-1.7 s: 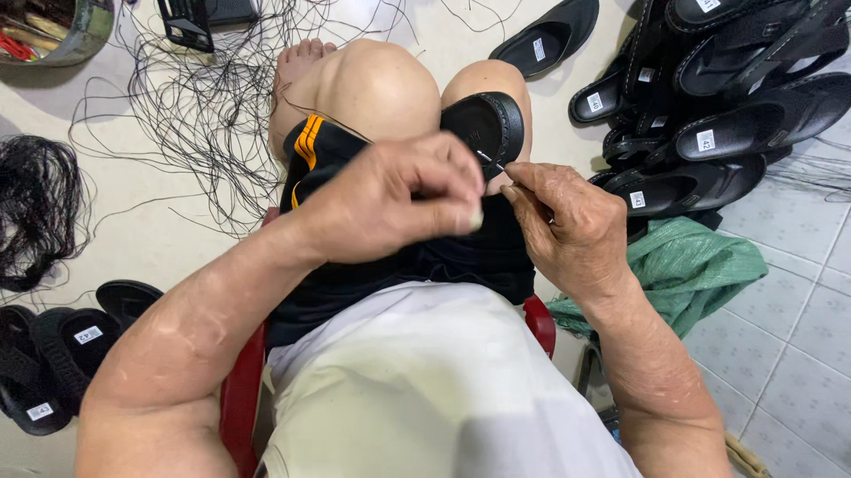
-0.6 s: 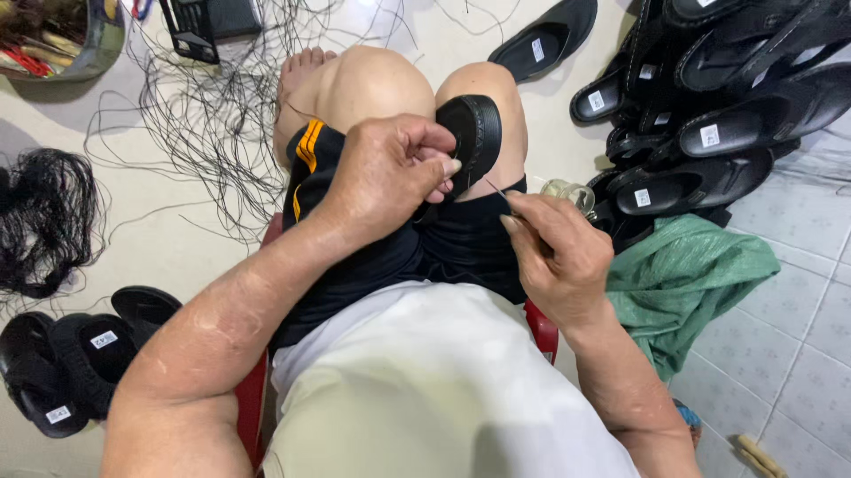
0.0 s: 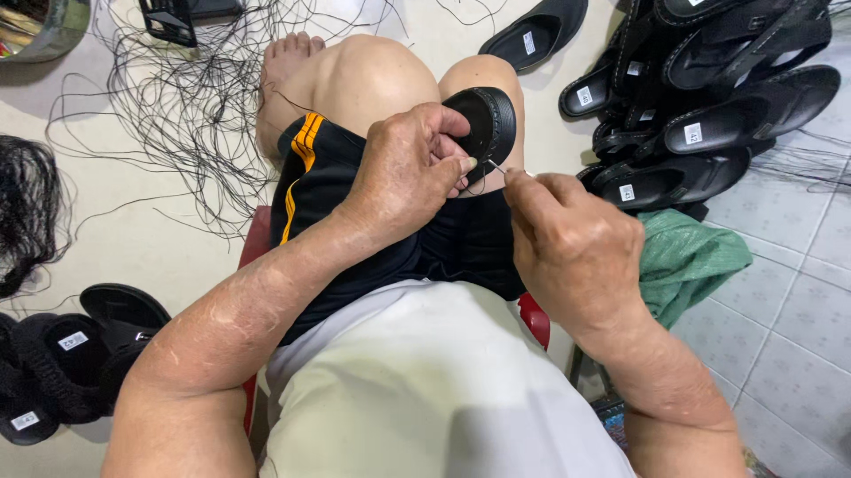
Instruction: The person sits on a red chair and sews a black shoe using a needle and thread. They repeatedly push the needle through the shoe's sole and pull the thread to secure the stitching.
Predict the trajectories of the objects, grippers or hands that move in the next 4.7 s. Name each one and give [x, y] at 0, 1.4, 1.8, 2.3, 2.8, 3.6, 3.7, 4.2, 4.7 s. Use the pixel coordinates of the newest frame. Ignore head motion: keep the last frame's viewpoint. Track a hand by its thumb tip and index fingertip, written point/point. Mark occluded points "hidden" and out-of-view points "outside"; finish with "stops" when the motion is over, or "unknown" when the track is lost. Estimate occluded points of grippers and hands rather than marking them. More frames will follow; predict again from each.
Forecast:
stitching awl with brass-tipped handle: [505, 174] [579, 250] [602, 203] [742, 149] [678, 165] [578, 191] [573, 198] [509, 186] [512, 173]
black sewing thread: [481, 173] [507, 205] [496, 185] [536, 153] [419, 142] [509, 168] [502, 186] [400, 136] [461, 158]
left hand: [464, 162]/[466, 130] [472, 153]/[479, 170] [450, 187]/[455, 195] [439, 165]/[438, 191] [267, 46]/[193, 18] [448, 171]/[451, 187] [476, 178]/[487, 177] [123, 62]/[93, 55] [469, 179]/[481, 82]
right hand: [516, 187]/[509, 187] [517, 250]/[529, 250] [542, 219]/[521, 200] [653, 128]/[673, 129] [789, 203]/[804, 186] [529, 182]/[533, 208] [523, 194]/[530, 218] [511, 207]/[517, 186] [542, 184]/[517, 179]

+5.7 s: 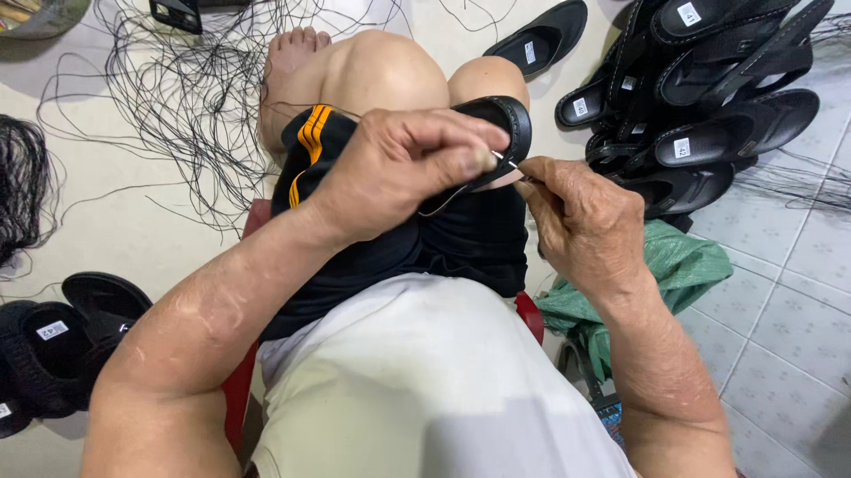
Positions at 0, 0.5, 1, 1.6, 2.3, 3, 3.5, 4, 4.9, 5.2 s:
stitching awl with brass-tipped handle: [524, 173] [521, 172] [556, 233] [625, 189] [819, 141] [572, 215] [614, 151] [585, 204] [517, 156] [510, 150]
black sewing thread: [452, 194] [487, 173] [509, 178] [532, 175] [514, 161] [542, 175] [524, 155] [358, 112] [349, 100] [349, 100]
left hand: [485, 157]/[498, 150] [479, 166]/[490, 161] [470, 142]/[476, 134] [461, 171]/[454, 179] [441, 137]/[429, 169] [479, 191]/[470, 192] [482, 142]/[478, 162] [183, 32]/[184, 48] [481, 176]/[490, 87] [484, 172]/[489, 90]
right hand: [525, 181]/[520, 166] [523, 182]/[519, 173] [515, 220]/[538, 195] [575, 216]/[555, 201] [778, 120]/[794, 131] [548, 205]/[532, 190] [573, 163]/[577, 184] [573, 195]/[573, 171] [554, 156]/[529, 163] [523, 154]/[518, 147]

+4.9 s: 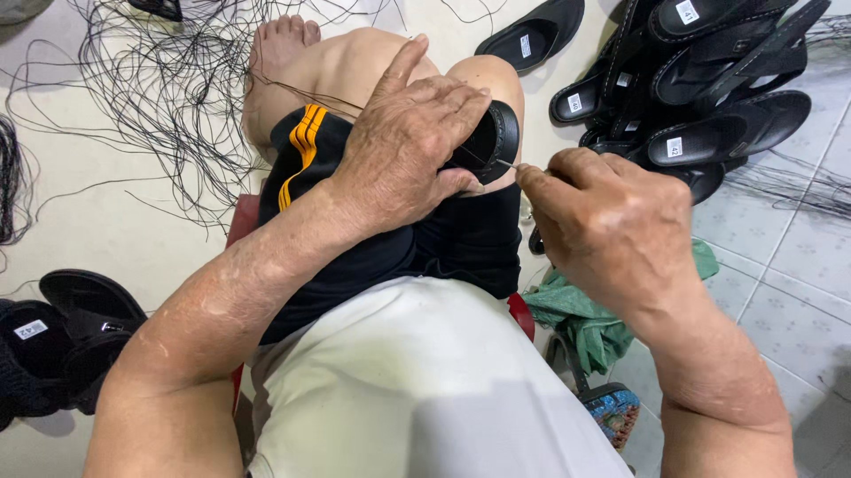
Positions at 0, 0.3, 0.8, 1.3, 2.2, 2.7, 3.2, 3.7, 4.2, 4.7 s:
black sandal: [489, 141] [488, 135] [496, 141] [495, 142] [493, 137] [484, 145] [484, 145] [484, 145] [484, 145] [497, 174]
stitching awl with brass-tipped handle: [513, 166] [506, 159] [520, 170] [529, 182] [610, 226] [538, 196] [550, 203] [559, 208] [591, 161] [568, 222]
black sewing thread: [339, 104] [339, 104] [440, 205] [494, 179] [516, 196] [476, 180] [406, 132] [511, 174] [518, 159] [537, 163]
left hand: [475, 182]/[486, 91] [479, 178]/[486, 96] [480, 146]/[499, 138] [484, 174]/[486, 182] [480, 154]/[480, 162] [488, 193]/[485, 206] [302, 83]/[285, 142] [490, 197]/[489, 198] [484, 107]/[489, 135] [510, 175]/[506, 200]
right hand: [550, 166]/[525, 174] [519, 164]/[515, 157] [533, 174]/[527, 167] [533, 188]/[531, 179] [555, 226]/[553, 223] [490, 184]/[489, 168] [787, 183]/[789, 195] [531, 206]/[508, 183] [554, 162]/[551, 192] [526, 193]/[525, 212]

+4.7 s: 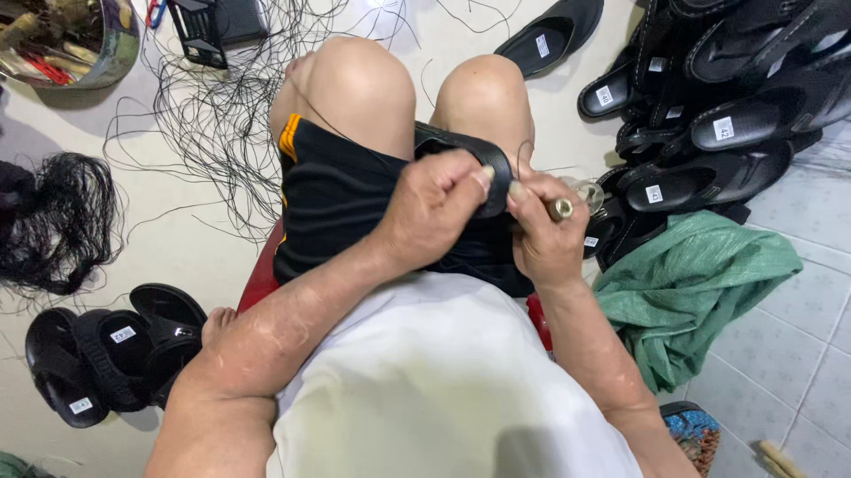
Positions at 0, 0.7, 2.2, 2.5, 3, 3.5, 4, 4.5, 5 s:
black sandal: [473, 165] [455, 186] [464, 182] [451, 185] [463, 168] stops
stitching awl with brass-tipped handle: [560, 208] [575, 240] [491, 203] [496, 200] [497, 200] [548, 271] [562, 255] [504, 232] [537, 227]
black sewing thread: [521, 151] [422, 230] [454, 202] [459, 202] [472, 189] [505, 230] [500, 221] [457, 209] [428, 173]
left hand: [484, 164]/[482, 189] [393, 180]/[401, 181] [481, 214]/[458, 151] [453, 221]/[449, 225] [462, 194]/[464, 177] [453, 178]/[454, 149] [464, 181]/[467, 189] [454, 228]/[452, 237] [339, 135]/[319, 186]
right hand: [513, 182]/[514, 202] [532, 231]/[539, 216] [493, 202]/[493, 197] [497, 207]/[502, 199] [495, 206]/[496, 199] [517, 261]/[533, 239] [510, 256]/[518, 255] [461, 216]/[460, 206] [798, 177]/[802, 186]

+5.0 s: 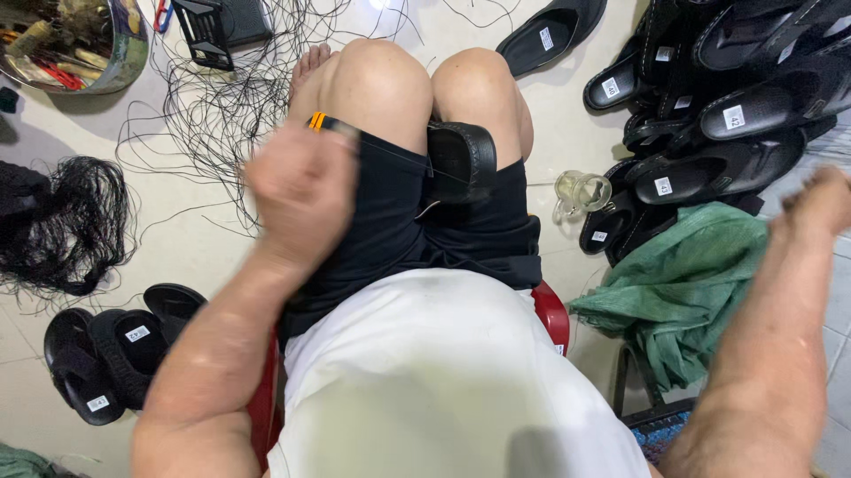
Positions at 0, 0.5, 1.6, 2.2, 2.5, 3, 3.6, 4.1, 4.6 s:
black sandal: [460, 162] [460, 162] [460, 162] [477, 158] [473, 158] [460, 151] [469, 151] stops
stitching awl with brass-tipped handle: [541, 218] [567, 215] [504, 195] [514, 184] [497, 178] [505, 182] [510, 185] [556, 236] [636, 232]
black sewing thread: [432, 169] [515, 200] [400, 162] [421, 169] [433, 173] [460, 181] [477, 183] [513, 208] [524, 200]
left hand: [340, 129]/[321, 180] [445, 215]/[455, 219] [212, 106]/[200, 93] [485, 204]/[474, 124] [482, 205]/[473, 127] [465, 194]/[455, 193] [468, 190]/[475, 180] [444, 157]/[448, 140] [460, 163]/[450, 184]
right hand: [815, 166]/[820, 174] [538, 213]/[513, 199] [511, 210]/[512, 190] [542, 186]/[517, 190] [521, 184]/[498, 182] [517, 183]/[511, 179] [508, 194]/[511, 185] [511, 233]/[534, 201] [568, 217]/[583, 196]

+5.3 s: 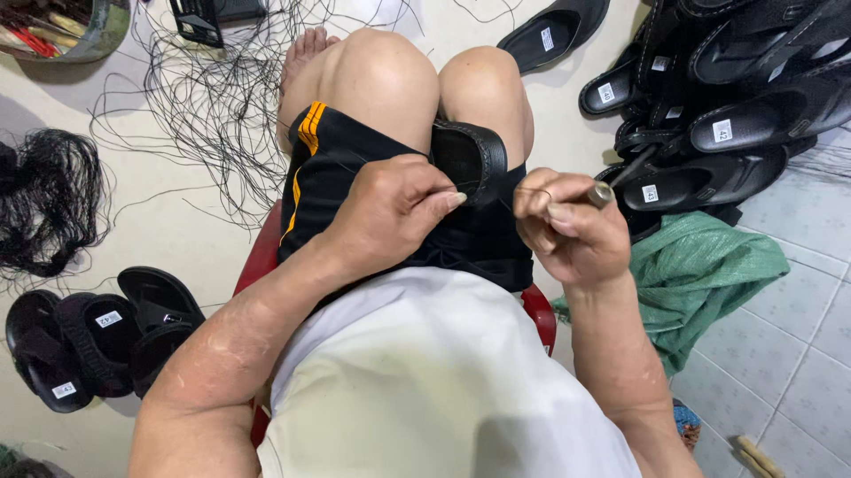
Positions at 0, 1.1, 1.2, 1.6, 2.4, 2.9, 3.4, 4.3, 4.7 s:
black sandal: [469, 161] [469, 161] [469, 161] [469, 161] [477, 178] [461, 199] [461, 199] [475, 210] [469, 211]
stitching awl with brass-tipped handle: [605, 191] [749, 200] [656, 199] [582, 177] [553, 232] [583, 270] [498, 265] [484, 244] [500, 253]
black sewing thread: [529, 194] [422, 174] [441, 179] [511, 178] hidden hidden [440, 251] [393, 224] [373, 213]
left hand: [459, 193]/[458, 199] [364, 138]/[322, 65] [447, 199]/[430, 140] [428, 119]/[447, 143] [483, 190]/[478, 215] [370, 211]/[381, 215] [441, 273]/[421, 189] [476, 252]/[478, 192] [472, 264]/[454, 254]
right hand: [550, 220]/[532, 208] [712, 192]/[725, 186] [623, 194]/[620, 192] [554, 180]/[529, 185] [514, 208]/[517, 239] [546, 261]/[551, 242] [504, 276]/[501, 270] [496, 249]/[488, 251] [502, 261]/[507, 253]

